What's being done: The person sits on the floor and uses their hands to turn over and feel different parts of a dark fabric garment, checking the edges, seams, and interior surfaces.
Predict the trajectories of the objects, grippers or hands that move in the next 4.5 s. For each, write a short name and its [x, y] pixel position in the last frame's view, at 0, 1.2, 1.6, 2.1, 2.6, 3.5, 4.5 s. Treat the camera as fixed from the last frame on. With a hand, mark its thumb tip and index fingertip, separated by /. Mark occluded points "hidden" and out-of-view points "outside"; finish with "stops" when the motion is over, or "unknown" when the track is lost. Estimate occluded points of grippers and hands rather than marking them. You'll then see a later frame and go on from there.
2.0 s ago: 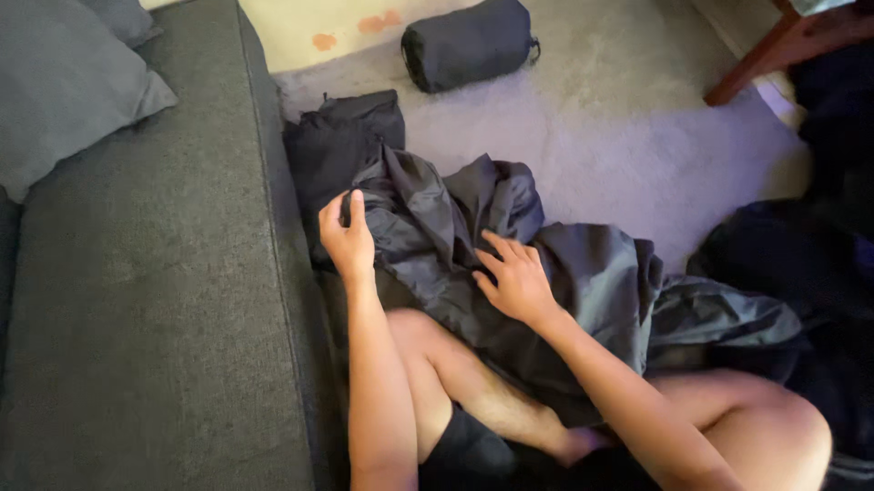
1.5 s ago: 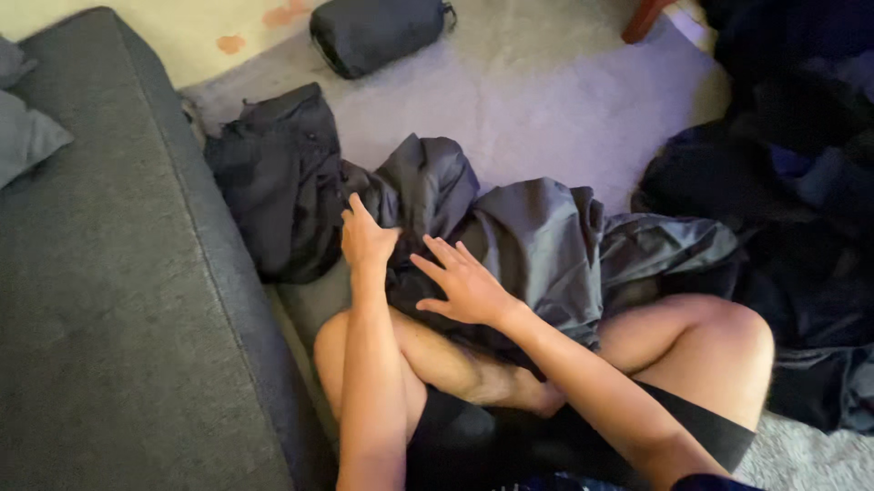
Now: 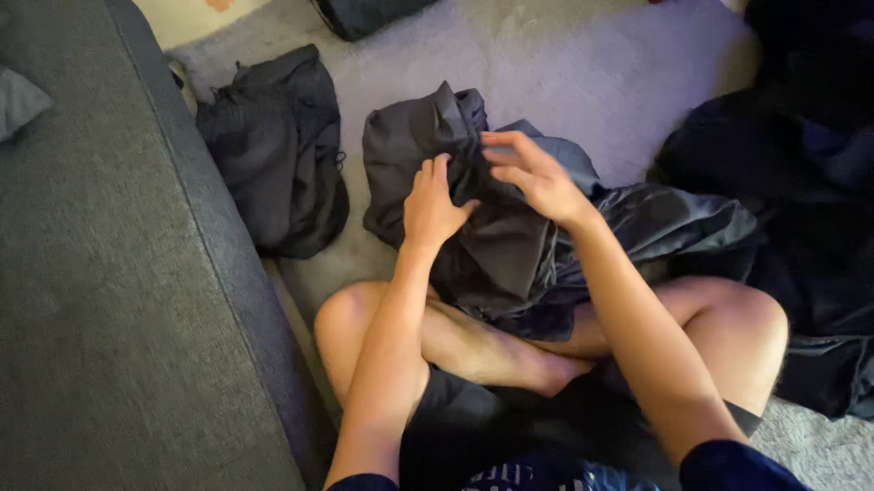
dark gray fabric garment: [512, 225] [517, 210] [517, 215] [503, 214] [500, 218] [485, 224] [481, 228]
left hand: [484, 204]/[448, 158] [505, 230]/[491, 193] [502, 238]/[492, 197] [473, 182]/[463, 175] [444, 167]/[451, 162] [478, 192]/[466, 161] [462, 190]/[454, 163]
right hand: [498, 169]/[491, 138] [479, 299]/[455, 278] [599, 182]/[617, 174] [578, 195]/[576, 195] [462, 280]/[455, 279] [483, 176]/[484, 158] [481, 169]/[467, 156]

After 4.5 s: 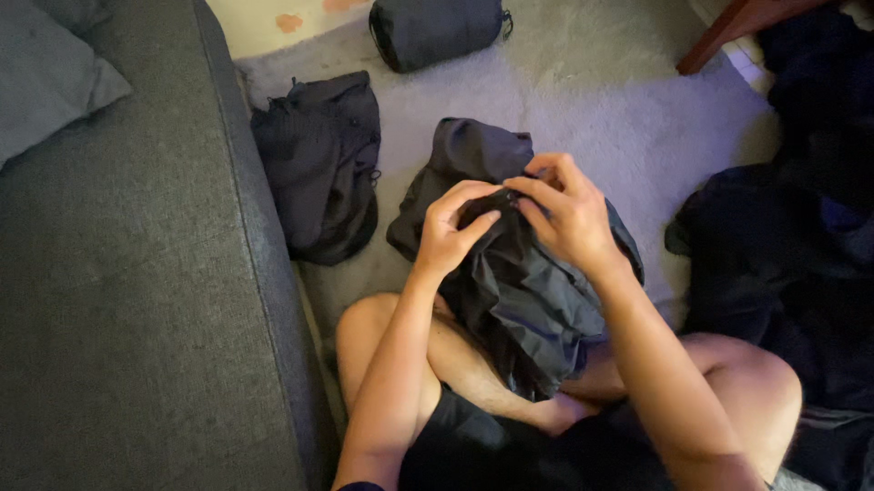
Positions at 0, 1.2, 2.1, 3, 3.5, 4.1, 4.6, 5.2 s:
dark gray fabric garment: [515, 252] [540, 218] [543, 225] [532, 232] stops
left hand: [500, 216]/[497, 190] [497, 206]/[485, 199] [526, 225]/[533, 209] [505, 241]/[505, 208] [516, 237]/[530, 203] [519, 256]/[530, 238] [538, 291]/[534, 287] [522, 277]/[502, 277]
right hand: [522, 198]/[511, 185] [644, 97]/[672, 96] [587, 109]/[595, 102] [576, 119]/[585, 113] [574, 123]/[582, 116] [574, 124]/[582, 118] [582, 120]/[592, 114] [585, 120]/[595, 113]

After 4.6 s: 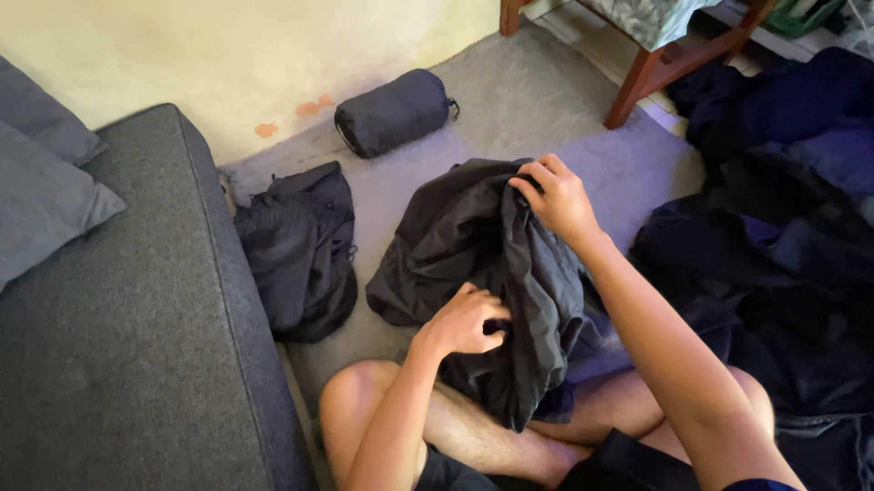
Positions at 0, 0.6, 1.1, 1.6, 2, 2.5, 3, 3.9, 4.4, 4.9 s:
dark gray fabric garment: [492, 280] [494, 278] [500, 276] [514, 266] [510, 263] [509, 272] stops
left hand: [504, 334]/[500, 330] [489, 323]/[471, 325] [426, 284]/[405, 264] [406, 263]/[394, 252] [462, 320]/[464, 304] [463, 341]/[462, 325] [466, 349]/[474, 336] [460, 350]/[456, 345] [461, 359]/[457, 353] [463, 343]/[468, 336]
right hand: [512, 179]/[519, 173] [515, 179]/[522, 172] [571, 143]/[584, 139] [621, 130]/[633, 128] [580, 144]/[598, 141] [563, 154]/[581, 149] [563, 152]/[583, 150] [575, 127]/[587, 127] [551, 151]/[564, 149] [540, 171]/[552, 166]

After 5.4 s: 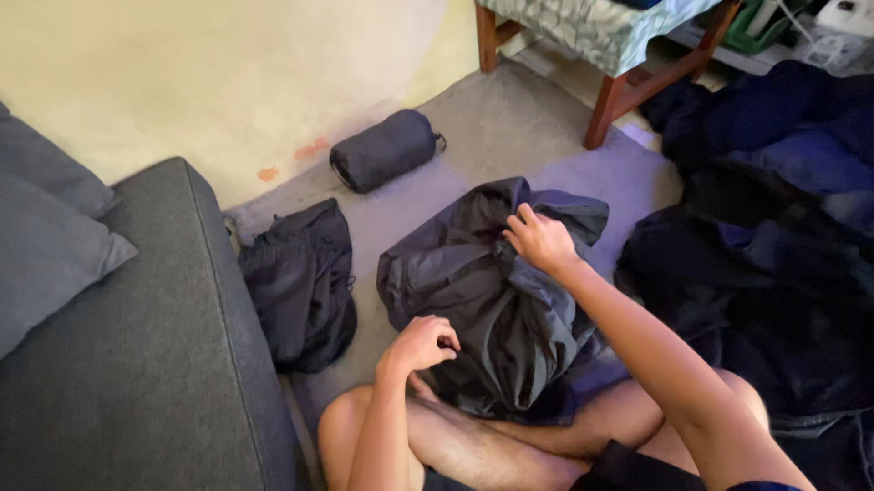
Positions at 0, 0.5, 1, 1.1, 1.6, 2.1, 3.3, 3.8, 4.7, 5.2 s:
left hand: [457, 357]/[455, 351] [443, 354]/[440, 350] [469, 315]/[470, 296] [505, 316]/[506, 288] [517, 311]/[522, 299] [525, 284]/[527, 271] [506, 273]/[494, 273] [513, 278]/[494, 265] [503, 273]/[493, 275] [478, 283]/[471, 284]
right hand: [505, 233]/[517, 227] [523, 281]/[522, 272] [521, 305]/[530, 291] [522, 307]/[529, 297] [524, 309]/[525, 303] [543, 285]/[544, 278] [542, 231]/[539, 220] [522, 254]/[517, 253] [517, 258]/[512, 235] [530, 228]/[531, 222]

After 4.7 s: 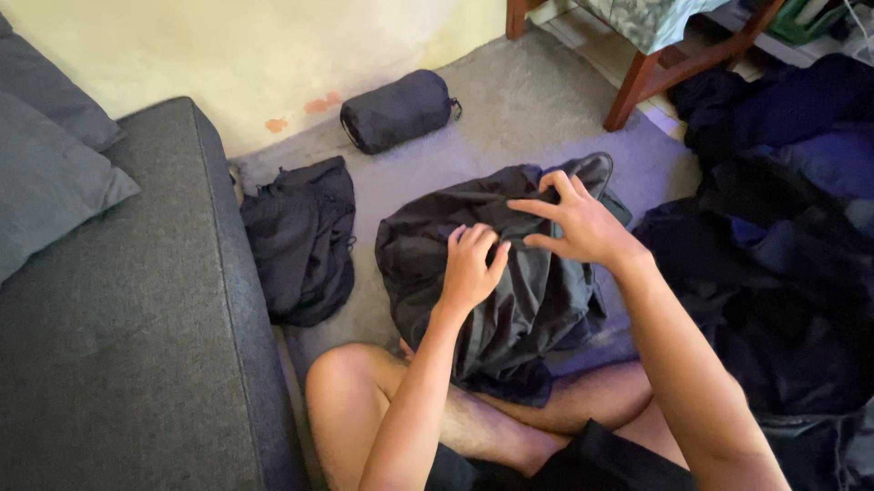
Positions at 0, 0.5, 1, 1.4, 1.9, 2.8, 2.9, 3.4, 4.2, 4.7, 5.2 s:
left hand: [509, 248]/[499, 249] [482, 256]/[475, 256] [511, 267]/[511, 254] [483, 250]/[485, 245] [503, 229]/[511, 223] [524, 306]/[511, 278] [529, 317]/[520, 288] [504, 258]/[492, 235] [496, 272]/[489, 255] [494, 274]/[492, 257] [469, 264]/[474, 243]
right hand: [525, 233]/[523, 210] [542, 205]/[545, 198] [546, 210]/[547, 202] [541, 223]/[541, 216] [521, 239]/[514, 194] [551, 207]/[549, 195] [559, 204]/[557, 193] [567, 200]/[562, 190] [566, 190]/[567, 184] [574, 190]/[576, 183] [571, 195]/[572, 187]

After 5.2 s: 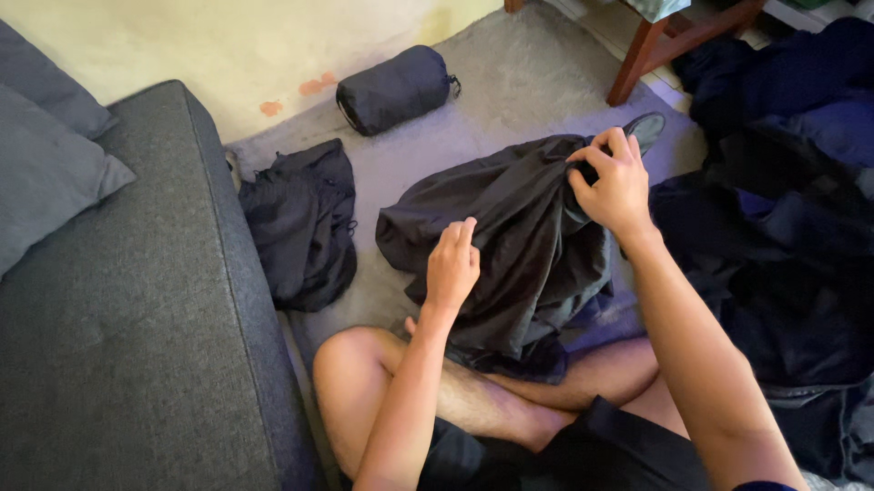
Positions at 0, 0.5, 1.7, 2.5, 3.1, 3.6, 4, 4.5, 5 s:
dark gray fabric garment: [512, 250] [512, 250] [504, 267] [524, 246] [516, 253] stops
left hand: [471, 246]/[475, 225] [508, 262]/[490, 254] [496, 240]/[512, 235] [440, 232]/[420, 204] [445, 229]/[428, 232] [434, 233]/[426, 217] [432, 224]/[420, 219] [392, 213]/[390, 210] [417, 221]/[401, 208]
right hand: [574, 173]/[575, 165] [573, 170]/[574, 165] [509, 251]/[488, 196] [583, 171]/[589, 155] [568, 191]/[570, 175] [573, 189]/[577, 176] [570, 193]/[573, 178] [580, 185]/[586, 170] [573, 178]/[581, 163]

